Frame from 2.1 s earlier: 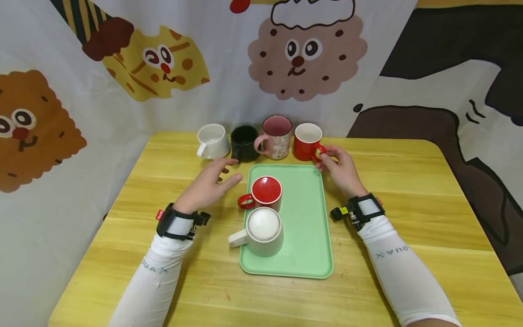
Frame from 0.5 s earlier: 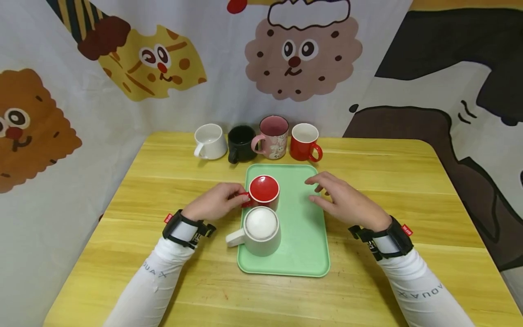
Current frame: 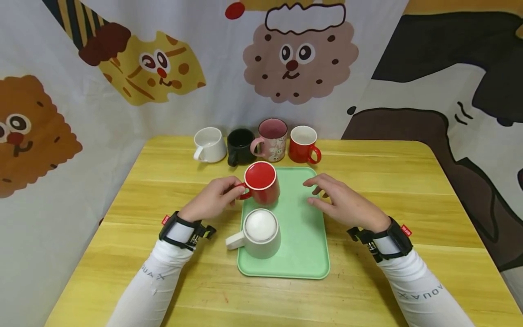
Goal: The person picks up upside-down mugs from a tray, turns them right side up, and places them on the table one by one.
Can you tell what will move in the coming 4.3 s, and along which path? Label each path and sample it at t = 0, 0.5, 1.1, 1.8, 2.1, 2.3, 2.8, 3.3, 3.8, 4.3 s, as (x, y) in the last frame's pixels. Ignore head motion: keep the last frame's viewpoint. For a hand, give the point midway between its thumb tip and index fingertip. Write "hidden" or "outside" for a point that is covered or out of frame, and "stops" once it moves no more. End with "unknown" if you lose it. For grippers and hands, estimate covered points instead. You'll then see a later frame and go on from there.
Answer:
tall red mug: (262, 183) (266, 149) (274, 144) (273, 146) (281, 143) (292, 137) (330, 116) (345, 111) (342, 120) (339, 131)
left hand: (246, 194) (247, 171) (258, 171) (265, 169) (262, 166) (255, 161) (241, 152) (238, 154) (235, 156) unknown
right hand: (309, 195) (293, 185) (276, 171) (280, 175) (288, 175) (298, 168) (334, 145) (354, 137) (358, 136) (357, 143)

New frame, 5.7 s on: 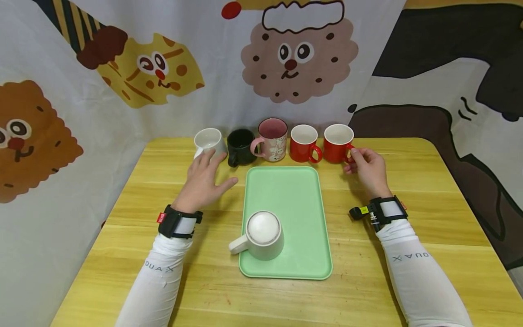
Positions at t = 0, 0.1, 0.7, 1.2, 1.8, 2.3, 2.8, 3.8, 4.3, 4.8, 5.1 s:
large white ribbed mug: (264, 235) (264, 235) (264, 235) (264, 235) (264, 235) (264, 235) (264, 235) (264, 234) (263, 231) (260, 225) (258, 216)
right hand: (356, 151) (356, 151) (355, 153) (363, 148) (373, 138) (354, 160) (322, 199) (313, 214) stops

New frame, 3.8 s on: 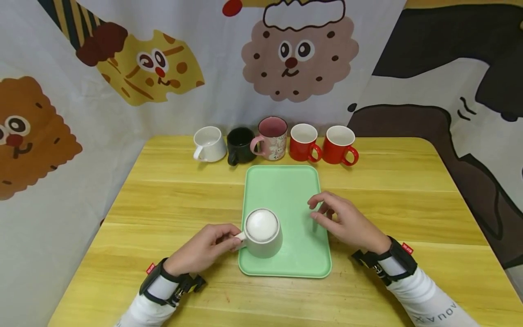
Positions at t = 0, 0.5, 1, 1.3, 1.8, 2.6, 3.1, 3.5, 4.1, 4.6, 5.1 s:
large white ribbed mug: (263, 233) (262, 230) (260, 223) (258, 214) (262, 181) (288, 143) (289, 143) (283, 141) (327, 116) (370, 96) (399, 94)
left hand: (245, 244) (243, 240) (239, 234) (237, 227) (239, 200) (264, 171) (265, 169) (272, 167) (250, 159) (237, 153) (224, 152)
right hand: (313, 213) (312, 212) (311, 211) (310, 211) (305, 202) (281, 175) (292, 176) (300, 178) (337, 154) (375, 136) (399, 131)

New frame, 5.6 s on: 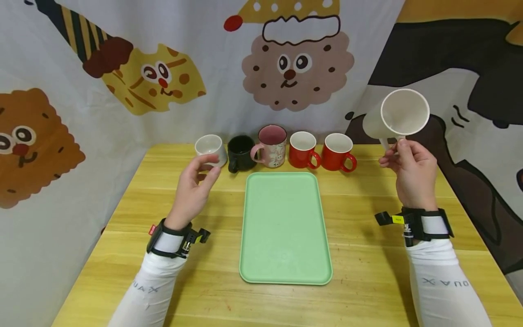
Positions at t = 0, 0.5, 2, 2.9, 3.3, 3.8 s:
large white ribbed mug: (396, 115) (376, 138) (371, 152) stops
right hand: (399, 143) (391, 154) (388, 165) (387, 163) (399, 157) (401, 146)

